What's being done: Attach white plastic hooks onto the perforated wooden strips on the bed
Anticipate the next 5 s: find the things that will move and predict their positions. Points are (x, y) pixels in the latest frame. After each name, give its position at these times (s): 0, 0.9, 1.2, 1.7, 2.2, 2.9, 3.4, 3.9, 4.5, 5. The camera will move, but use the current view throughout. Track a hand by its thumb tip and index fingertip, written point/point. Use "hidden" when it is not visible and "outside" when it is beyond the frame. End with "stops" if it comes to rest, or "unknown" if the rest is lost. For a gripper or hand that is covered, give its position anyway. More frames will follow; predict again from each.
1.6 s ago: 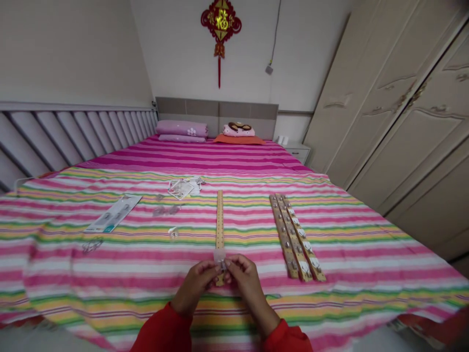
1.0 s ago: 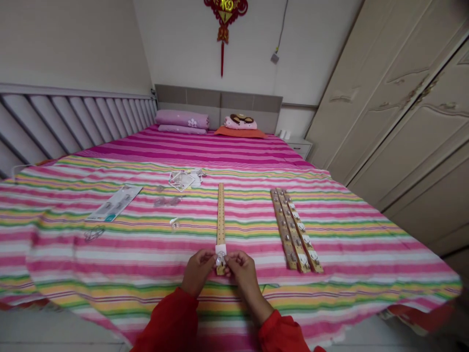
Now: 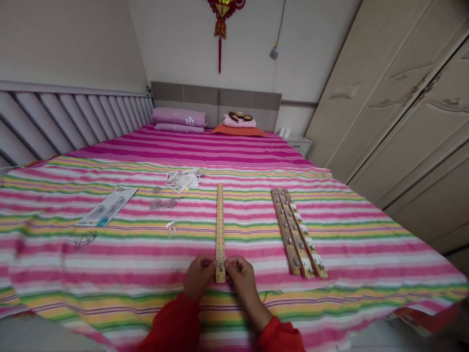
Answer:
left hand: (218, 260)/(214, 263) (218, 251)/(212, 263) (217, 251)/(212, 263) (217, 264)/(215, 266) (218, 266)/(217, 257) (218, 248)/(214, 259) (219, 251)/(214, 259) (215, 246)/(213, 257) unknown
right hand: (224, 261)/(227, 265) (222, 265)/(225, 275) (222, 265)/(224, 275) (231, 259)/(228, 253) (225, 253)/(223, 251) (226, 263)/(228, 278) (222, 266)/(225, 279) (223, 268)/(223, 280) (237, 260)/(235, 270) (236, 256)/(236, 265)

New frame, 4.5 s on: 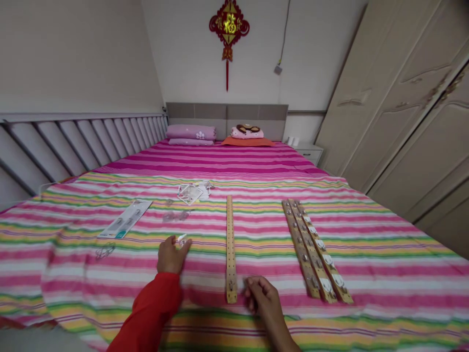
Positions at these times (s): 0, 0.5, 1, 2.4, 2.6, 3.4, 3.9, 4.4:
clear adhesive hook: (181, 241) (179, 240) (224, 261) (232, 256) stops
right hand: (250, 277)/(248, 288) (248, 273)/(248, 283) (240, 263)/(236, 273) (235, 252)/(238, 256) (235, 251)/(238, 256) (235, 252)/(238, 257) (235, 251)/(238, 256) (233, 245)/(240, 255)

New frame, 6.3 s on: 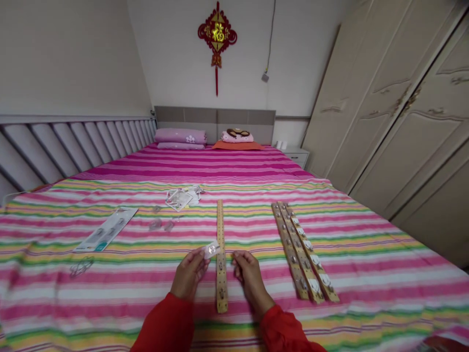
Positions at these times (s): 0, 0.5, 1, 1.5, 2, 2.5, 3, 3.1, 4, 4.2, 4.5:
clear adhesive hook: (211, 249) (222, 252) (221, 240) (221, 243) stops
clear adhesive hook: (177, 219) (177, 219) (177, 219) (177, 219) (177, 219) (177, 219) (177, 219) (177, 219) (183, 213) (184, 212) (207, 230)
left hand: (206, 252)/(204, 249) (223, 244)/(223, 242) (220, 240)/(217, 241) (219, 240)/(217, 241) (219, 242)/(216, 244) (219, 244)/(218, 240) (220, 247)/(221, 240) (221, 248)/(221, 240) unknown
right hand: (236, 251)/(236, 257) (227, 251)/(227, 250) (224, 240)/(227, 242) (224, 242)/(226, 245) (224, 242)/(227, 245) (224, 242)/(226, 242) (224, 244)/(221, 237) (224, 244)/(222, 236) (228, 240)/(228, 240) stops

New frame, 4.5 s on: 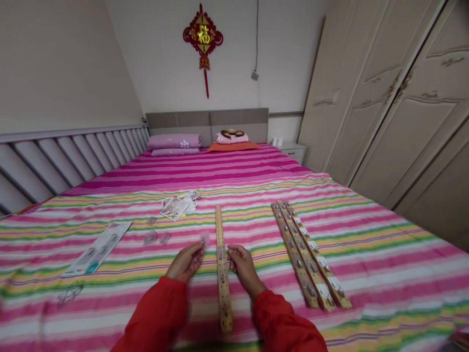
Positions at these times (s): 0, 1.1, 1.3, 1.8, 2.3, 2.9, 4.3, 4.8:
perforated wooden strip: (221, 261) (221, 261) (221, 261) (221, 261) (221, 261) (221, 261) (222, 275) (223, 283)
clear adhesive hook: (204, 241) (219, 258) (220, 251) (216, 236) (217, 233) (216, 234) (216, 254) (214, 258)
left hand: (204, 243)/(202, 245) (212, 249)/(217, 236) (217, 245)/(213, 241) (218, 234)/(215, 234) (218, 235)/(215, 236) (219, 236)/(216, 233) (221, 251)/(223, 248) (193, 250)/(193, 249)
right hand: (229, 249)/(228, 249) (224, 254)/(221, 253) (225, 250)/(225, 250) (222, 236)/(224, 239) (223, 236)/(225, 236) (223, 237)/(224, 238) (224, 255)/(220, 252) (226, 264)/(225, 259)

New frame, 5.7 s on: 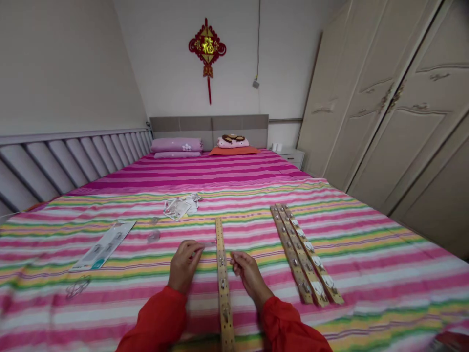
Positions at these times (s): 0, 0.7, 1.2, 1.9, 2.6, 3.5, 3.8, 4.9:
clear adhesive hook: (207, 244) (229, 269) (222, 247) (220, 241) stops
clear adhesive hook: (154, 236) (154, 236) (154, 236) (154, 236) (154, 236) (154, 236) (154, 236) (162, 247)
left hand: (200, 251)/(204, 248) (218, 269)/(224, 268) (219, 244)/(217, 242) (219, 239)/(216, 238) (218, 241)/(216, 240) (220, 243)/(215, 238) (184, 235)/(180, 235) (153, 247)/(151, 246)
right hand: (234, 254)/(232, 255) (230, 263)/(231, 265) (226, 242)/(228, 246) (224, 238)/(225, 238) (224, 239)/(225, 240) (223, 234)/(227, 242) (228, 234)/(227, 243) (229, 234)/(229, 241)

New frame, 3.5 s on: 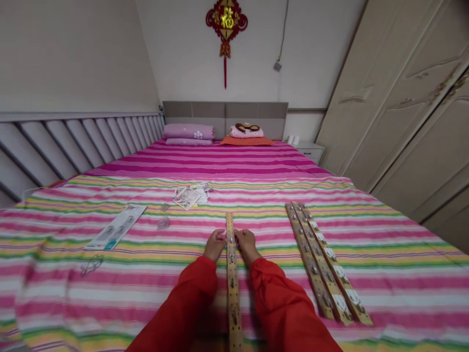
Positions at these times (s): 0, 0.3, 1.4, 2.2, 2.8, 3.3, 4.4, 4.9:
clear adhesive hook: (164, 223) (164, 223) (171, 236) (209, 250) (236, 230) (231, 222) stops
left hand: (230, 238)/(225, 232) (193, 226)/(190, 225) (163, 235)/(161, 234) (200, 246)/(197, 244) (200, 245)/(200, 237) (230, 223)/(227, 223) (227, 226)/(225, 225) (228, 227)/(226, 224)
right hand: (234, 228)/(238, 237) (239, 230)/(238, 239) (242, 230)/(240, 237) (216, 243)/(217, 246) (239, 224)/(241, 227) (232, 219)/(234, 219) (232, 220)/(233, 220) (232, 220)/(235, 223)

